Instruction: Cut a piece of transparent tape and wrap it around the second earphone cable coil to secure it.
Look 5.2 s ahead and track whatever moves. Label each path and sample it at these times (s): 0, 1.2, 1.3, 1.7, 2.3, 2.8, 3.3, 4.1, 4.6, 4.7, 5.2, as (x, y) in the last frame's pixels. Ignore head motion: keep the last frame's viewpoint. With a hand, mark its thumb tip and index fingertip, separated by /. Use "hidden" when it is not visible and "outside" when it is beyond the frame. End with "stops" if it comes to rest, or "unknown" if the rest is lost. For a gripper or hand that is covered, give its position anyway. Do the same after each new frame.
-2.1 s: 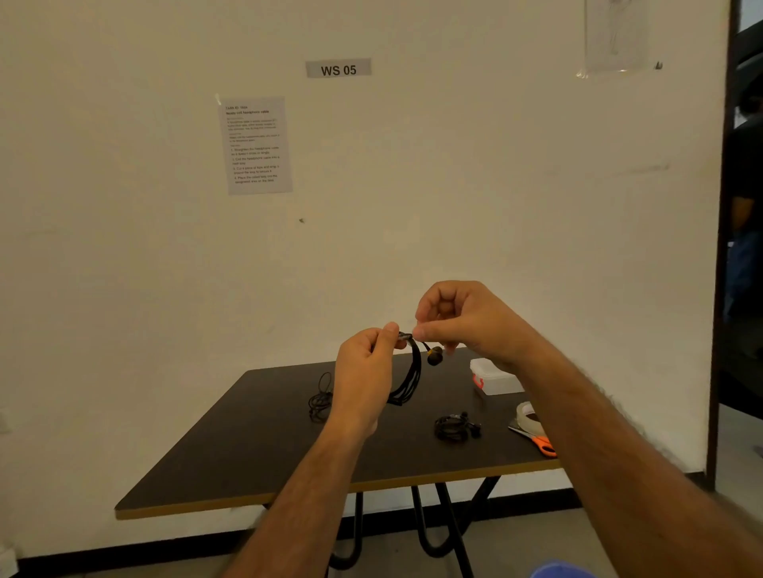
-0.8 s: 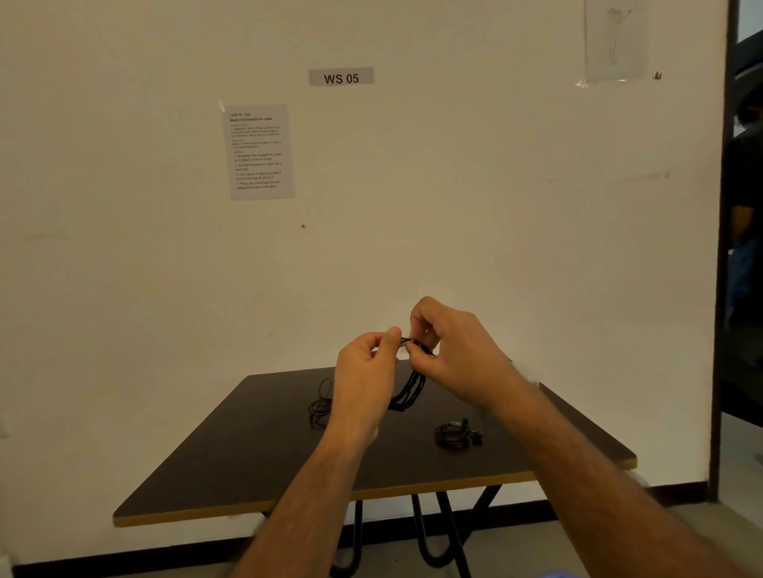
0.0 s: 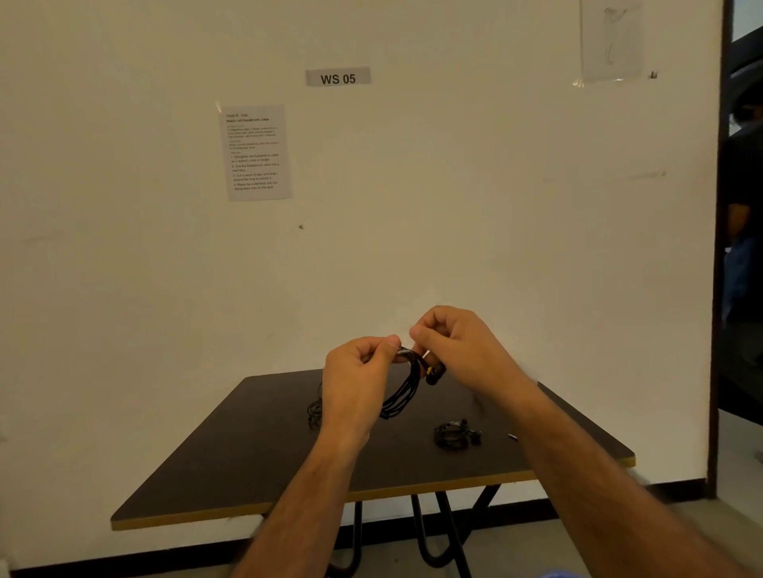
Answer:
coiled black earphones: (402, 381) (406, 381) (406, 381) (397, 382) (390, 399) (387, 403) (389, 403) (391, 405) (401, 415) (403, 415) (411, 435)
left hand: (394, 332)/(407, 341) (417, 361)/(421, 347) (417, 360)/(421, 348) (407, 357)/(410, 350) (396, 370)/(408, 365) (391, 371)/(400, 365) (392, 354)/(403, 366) (393, 361)/(400, 366) (399, 378)/(406, 386) (400, 378)/(406, 387) (405, 401)/(412, 414)
right hand: (412, 326)/(415, 339) (412, 360)/(409, 375) (412, 362)/(408, 378) (412, 340)/(394, 357) (399, 380)/(393, 360) (387, 373)/(388, 371) (400, 362)/(399, 371) (394, 372)/(392, 378) (403, 391)/(405, 391) (405, 389)/(407, 387) (406, 404)/(409, 411)

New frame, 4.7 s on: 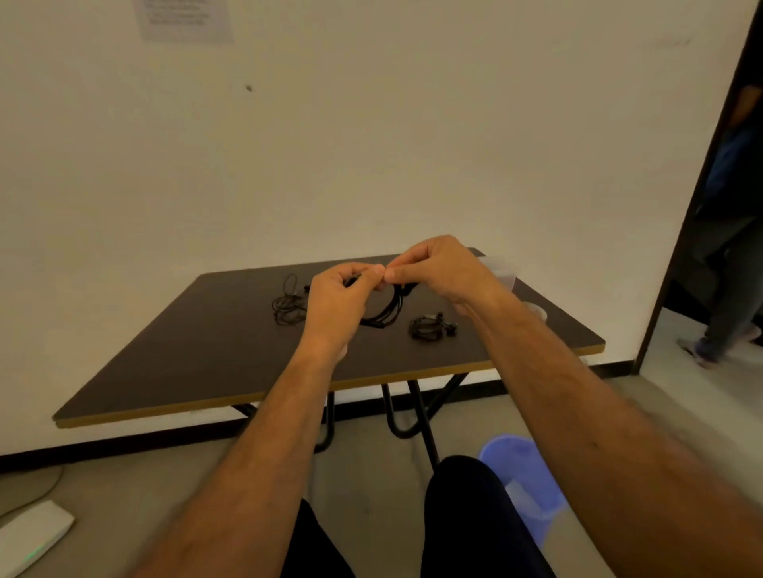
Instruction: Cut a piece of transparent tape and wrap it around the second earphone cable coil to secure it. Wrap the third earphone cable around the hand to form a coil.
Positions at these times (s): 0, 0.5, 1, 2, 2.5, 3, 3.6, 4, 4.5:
coiled black earphones: (381, 304) (388, 327) (380, 315) (396, 311) stops
black earphones with cable: (288, 305) (288, 305) (288, 305) (288, 305) (288, 305) (268, 255) (259, 256) outside outside
left hand: (379, 263)/(386, 274) (381, 293)/(389, 306) (377, 288)/(380, 301) (372, 287)/(372, 289) (314, 297)/(313, 292) (282, 317)/(268, 288) (290, 313)/(292, 315) (290, 179)/(293, 176) outside
right hand: (384, 276)/(386, 274) (382, 295)/(386, 303) (387, 297)/(384, 296) (403, 283)/(403, 286) (351, 285)/(350, 290) (293, 318)/(298, 287) (306, 309)/(296, 306) (314, 167)/(305, 159) outside

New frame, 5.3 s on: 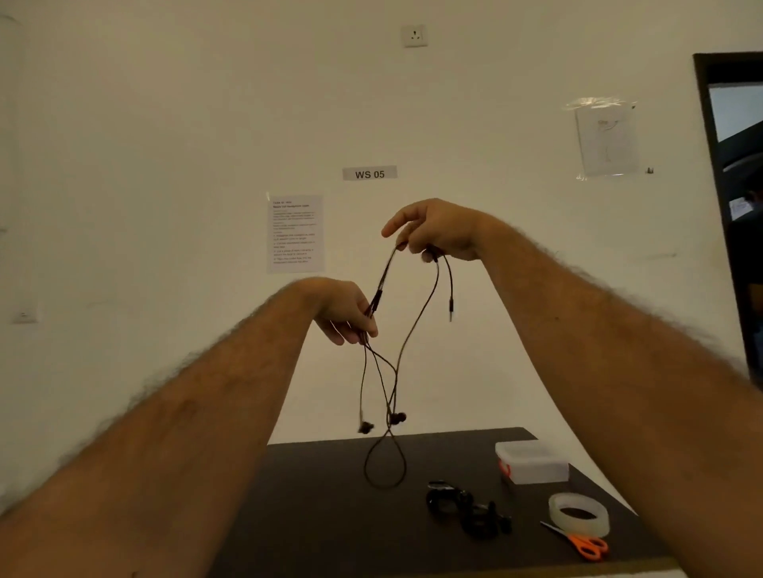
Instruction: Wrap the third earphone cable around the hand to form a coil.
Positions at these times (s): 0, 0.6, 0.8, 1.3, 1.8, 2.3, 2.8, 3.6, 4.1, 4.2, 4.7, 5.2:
black earphones with cable: (386, 340) (407, 346) (403, 340) (390, 359) (386, 356) (380, 365) (452, 318) (427, 383) (420, 343) (420, 344) (411, 363) (426, 394)
left hand: (372, 328)/(370, 333) (391, 328)/(387, 339) (396, 303)/(397, 323) (381, 277)/(389, 292) (383, 283)/(383, 292) (377, 280)/(385, 303) (391, 378)/(385, 408) (430, 295)/(431, 312) (391, 291)/(394, 294) (384, 294)/(386, 297) (391, 362)/(388, 375) (412, 306)/(418, 317)
right hand: (417, 249)/(391, 242) (414, 263)/(414, 264) (426, 267)/(422, 266) (399, 323)/(391, 294) (385, 322)/(391, 288) (402, 291)/(387, 285) (436, 228)/(430, 229) (429, 316)/(414, 302) (454, 357)/(446, 344) (452, 349)/(446, 341) (433, 304)/(432, 313) (414, 317)/(418, 312)

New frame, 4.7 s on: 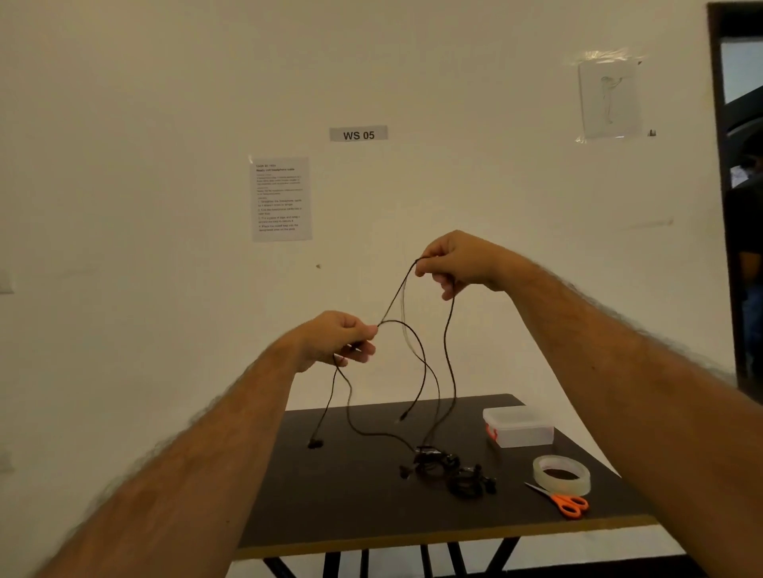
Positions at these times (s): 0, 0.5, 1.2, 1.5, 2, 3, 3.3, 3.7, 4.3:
black earphones with cable: (393, 328) (409, 359) (377, 307) (360, 306) (358, 298) (382, 325) (405, 307) (414, 292) (423, 363)
left hand: (375, 328)/(372, 342) (397, 269)/(403, 281) (356, 334)/(349, 364) (371, 306)/(369, 336) (339, 301)/(334, 326) (387, 344)/(372, 365) (385, 367)/(382, 390) (354, 351)/(357, 375) (396, 324)/(414, 340)
right hand: (419, 268)/(418, 277) (399, 281)/(403, 276) (435, 216)/(453, 210) (418, 303)/(428, 295) (478, 287)/(488, 289) (421, 246)/(433, 249) (425, 245)/(429, 236) (458, 247)/(454, 248) (415, 322)/(409, 312)

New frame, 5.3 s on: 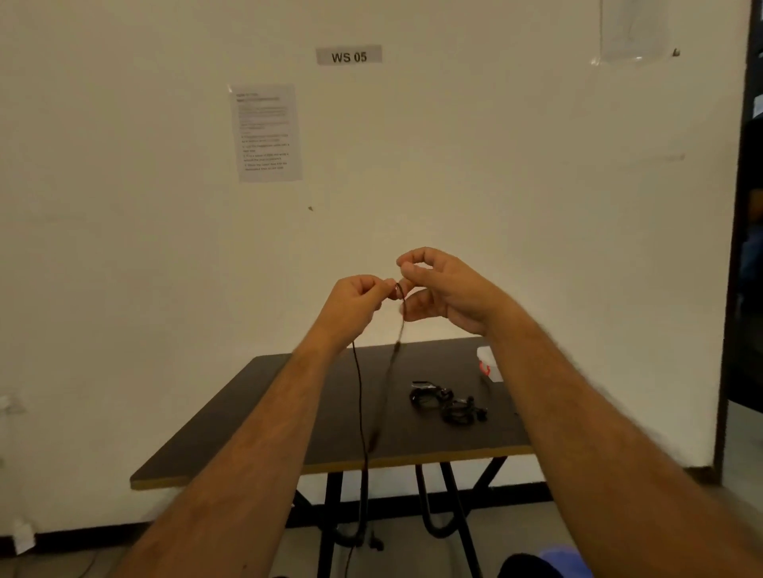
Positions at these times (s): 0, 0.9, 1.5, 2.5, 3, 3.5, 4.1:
black earphones with cable: (395, 316) (407, 344) (411, 331) (407, 277) (403, 278) (391, 310) (405, 298)
left hand: (392, 277)/(398, 299) (410, 327)/(407, 352) (410, 315)/(407, 347) (396, 289)/(398, 318) (388, 284)/(384, 311) (400, 282)/(393, 309) (395, 294)/(390, 321)
right hand: (396, 276)/(395, 269) (407, 344)/(400, 325) (406, 341)/(397, 318) (421, 260)/(420, 265) (416, 258)/(421, 261) (387, 304)/(379, 299) (416, 272)/(412, 265)

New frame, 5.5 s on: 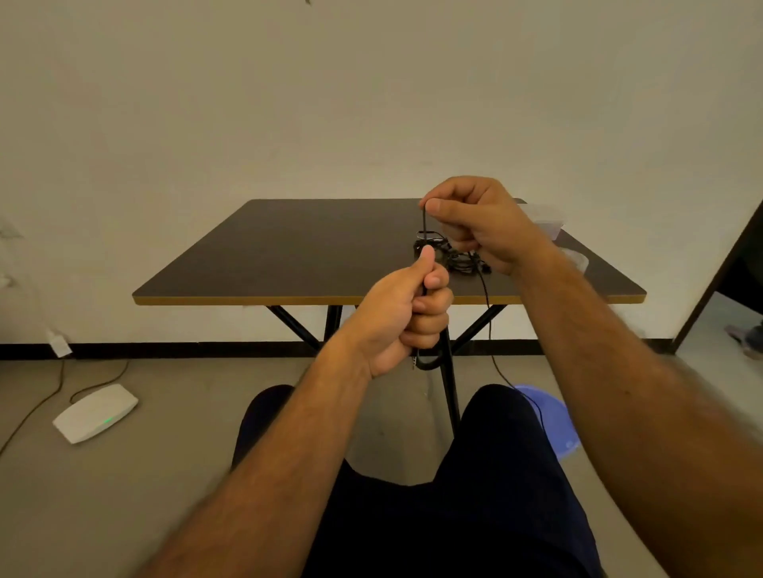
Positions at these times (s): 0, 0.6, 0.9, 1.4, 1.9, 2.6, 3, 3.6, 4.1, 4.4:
black earphones with cable: (424, 238) (400, 342) (383, 370) (390, 335) (401, 337) (414, 321) (390, 342) (402, 343) (419, 306) (412, 320)
left hand: (428, 248)/(431, 290) (393, 270)/(411, 305) (360, 275)/(390, 301) (376, 277)/(401, 291) (384, 283)/(399, 307) (418, 283)/(416, 324) (378, 263)/(394, 289) (366, 272)/(392, 302) (411, 279)/(428, 326) (410, 272)/(424, 310)
right hand: (428, 203)/(424, 208) (396, 339)/(393, 355) (390, 383)/(380, 388) (392, 339)/(383, 348) (408, 333)/(401, 341) (416, 283)/(410, 279) (402, 369)/(384, 374) (422, 347)/(403, 353) (423, 270)/(423, 266) (406, 344)/(397, 355)

